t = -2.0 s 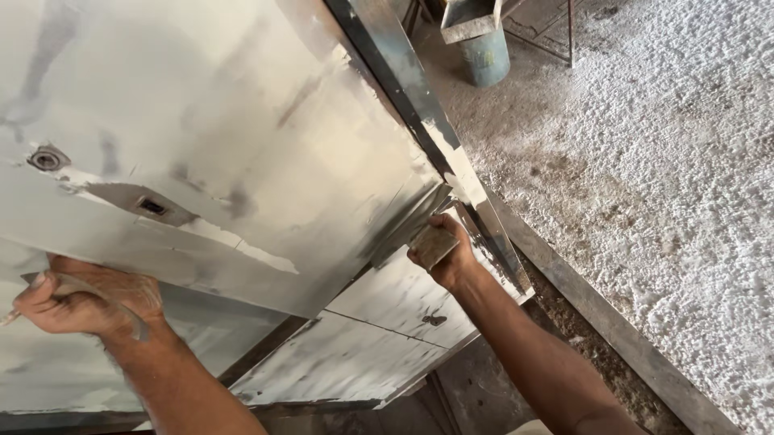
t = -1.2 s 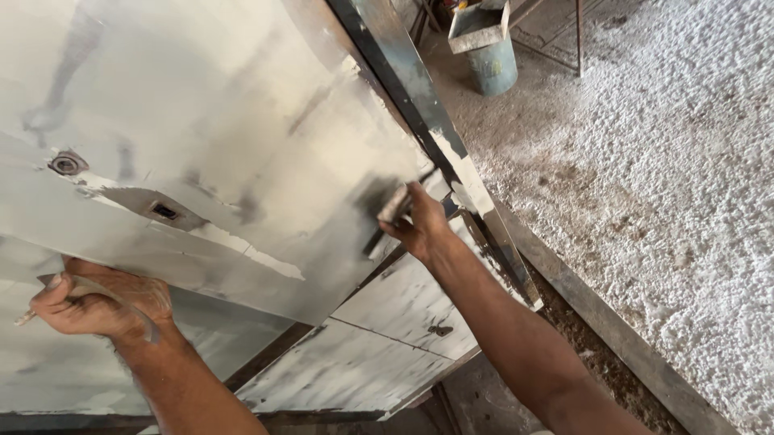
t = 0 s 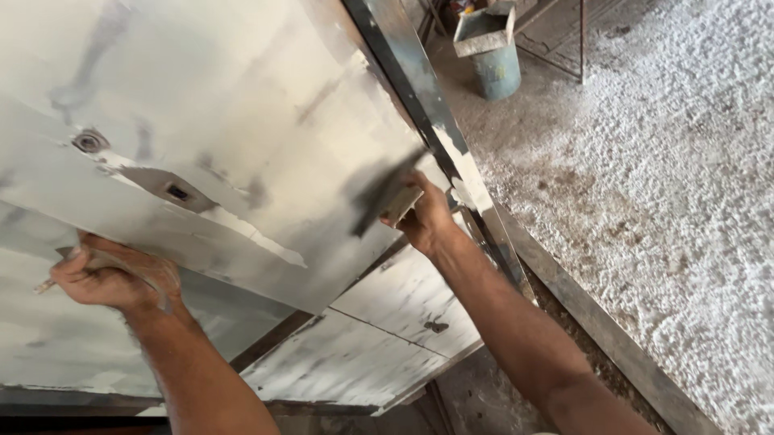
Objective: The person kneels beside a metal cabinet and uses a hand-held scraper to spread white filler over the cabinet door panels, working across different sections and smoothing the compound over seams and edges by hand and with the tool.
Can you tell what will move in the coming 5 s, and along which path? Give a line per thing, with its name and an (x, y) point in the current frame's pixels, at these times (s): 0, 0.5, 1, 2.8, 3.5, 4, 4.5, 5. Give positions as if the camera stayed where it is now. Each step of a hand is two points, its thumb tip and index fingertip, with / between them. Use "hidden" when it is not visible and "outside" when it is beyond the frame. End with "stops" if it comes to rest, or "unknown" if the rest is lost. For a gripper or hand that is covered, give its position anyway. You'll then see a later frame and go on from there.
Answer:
wide metal putty scraper: (395, 198) (410, 288) (355, 248) (427, 402) (465, 403) (483, 403) (494, 377) (507, 379)
metal lever door handle: (115, 266) (90, 277) (76, 277) (165, 373) (306, 427) outside (423, 364) (436, 350)
tall cabinet door with lock holes: (242, 139) (234, 173) (242, 191) (237, 234) (237, 234) (237, 234) hidden hidden
left hand: (79, 252)/(92, 217) (52, 264)/(70, 231) (55, 260)/(61, 214) (129, 346)/(143, 297) unknown
right hand: (408, 174)/(396, 176) (412, 285)/(406, 268) (368, 277)/(325, 261) (426, 407)/(418, 385) unknown

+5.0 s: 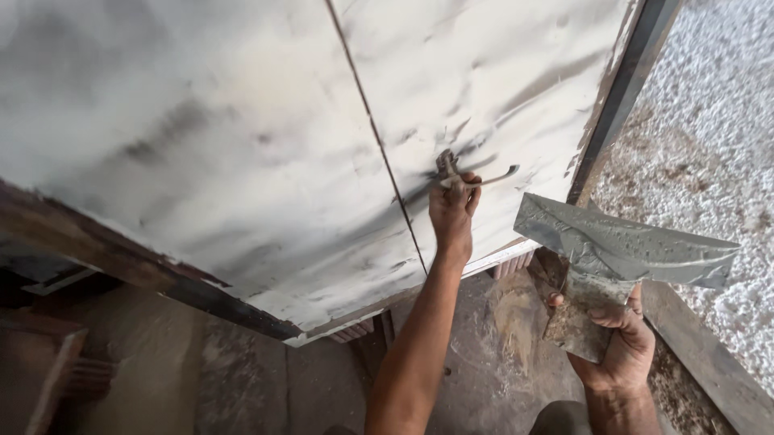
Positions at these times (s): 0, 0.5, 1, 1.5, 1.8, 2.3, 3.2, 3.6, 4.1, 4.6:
wide metal putty scraper: (612, 263) (609, 235) (661, 258) (687, 192) (687, 184) (629, 117) (240, 144) (95, 36) (214, 92) (205, 157)
metal lever door handle: (472, 182) (481, 148) (471, 155) (502, 181) (524, 153) stops
short cabinet door with keyhole plate: (490, 109) (490, 109) (490, 109) (517, 66) (548, 112) (545, 59) (415, 91) stops
short plain cabinet door: (230, 145) (230, 145) (230, 145) (230, 145) (230, 145) (162, 170) (148, 194) (25, 249) outside outside
left hand: (462, 162)/(461, 161) (452, 122)/(467, 127) (426, 148)/(479, 139) (496, 189)/(522, 183) (432, 144)/(433, 111) (416, 255)/(413, 230) (291, 241)/(243, 160) (219, 255)/(151, 182) (195, 235)/(99, 170) (186, 238)/(81, 177)
right hand: (595, 316)/(615, 250) (594, 293)/(608, 241) (649, 291)/(653, 259) (706, 214)/(701, 181) (670, 191)/(745, 174) (570, 99)/(728, 67) (326, 187)/(236, 193) (190, 66)/(114, 84) (254, 172)/(193, 132) (220, 186)/(159, 142)

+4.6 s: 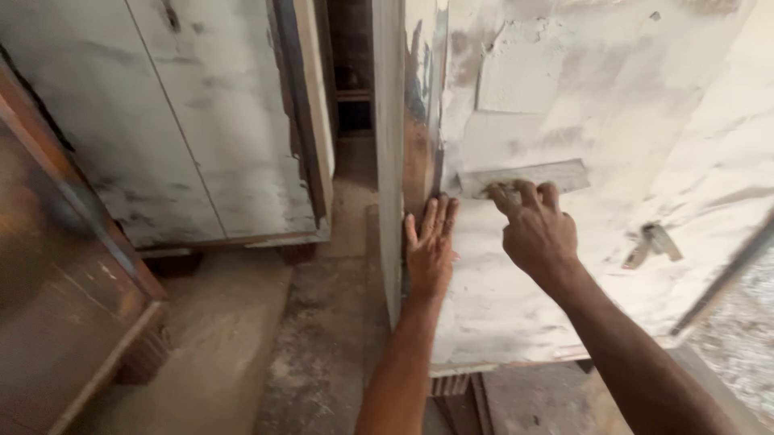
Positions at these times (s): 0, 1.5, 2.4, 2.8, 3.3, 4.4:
wide metal putty scraper: (524, 185) (542, 99) (515, 190) (486, 278) (467, 330) (584, 187)
left hand: (460, 239)/(463, 170) (464, 240)/(466, 166) (436, 164)/(400, 127) (453, 151)/(410, 120) (426, 172)/(402, 152) (419, 282)/(438, 244)
right hand: (520, 207)/(488, 167) (532, 141)/(497, 118) (511, 231)/(479, 210) (479, 306)/(454, 288) (457, 351)/(435, 322) (563, 236)/(542, 192)

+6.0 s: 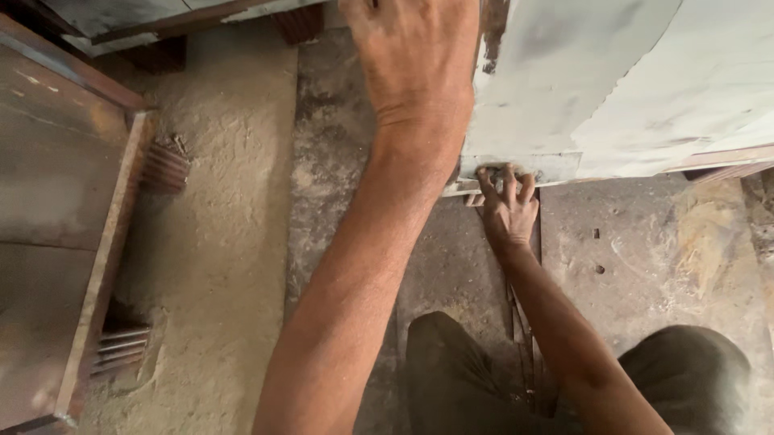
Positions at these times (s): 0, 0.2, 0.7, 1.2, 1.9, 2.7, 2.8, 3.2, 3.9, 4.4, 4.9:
wide metal putty scraper: (518, 170) (514, 197) hidden hidden hidden hidden outside (714, 38) (581, 168) (740, 173) hidden
right hand: (480, 184)/(473, 153) (494, 207)/(484, 176) outside unknown

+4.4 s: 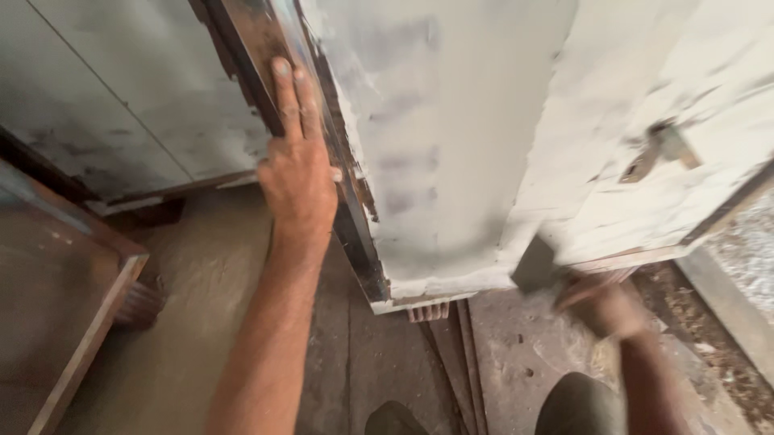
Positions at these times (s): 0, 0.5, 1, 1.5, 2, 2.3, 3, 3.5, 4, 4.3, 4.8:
wide metal putty scraper: (550, 272) (593, 39) outside (488, 216) (491, 298) (628, 119) outside outside (540, 233) (526, 276) (696, 126)
left hand: (323, 163)/(293, 73) (298, 135)/(296, 27) (293, 138)/(296, 25) (300, 138)/(306, 63) (317, 160)/(293, 83) (321, 154)/(297, 64) (321, 144)/(294, 42) (334, 163)/(298, 66) (339, 172)/(280, 83) (315, 176)/(257, 95) (339, 167)/(296, 66)
right hand: (545, 278)/(534, 255) (579, 100)/(571, 16) outside (485, 238)/(453, 219) (483, 315)/(465, 287) (620, 166)/(574, 150) outside (633, 64)/(580, 24) (537, 256)/(501, 231) (514, 276)/(491, 254) (678, 176)/(716, 118)

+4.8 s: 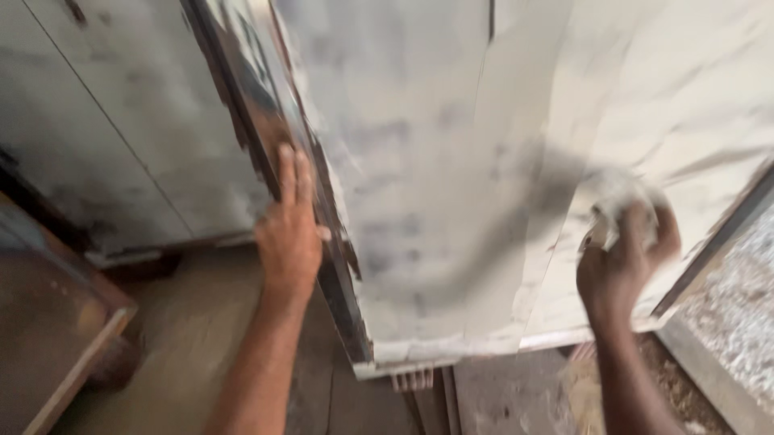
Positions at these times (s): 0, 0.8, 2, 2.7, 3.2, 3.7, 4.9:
wide metal putty scraper: (617, 208) (533, 177) (598, 42) outside (587, 109) outside (561, 226)
right hand: (610, 248)/(630, 203) (531, 202)/(492, 189) (629, 100)/(567, 98) (696, 7)/(652, 2) (597, 161)/(553, 124) (642, 7)/outside (551, 246)/(523, 236)

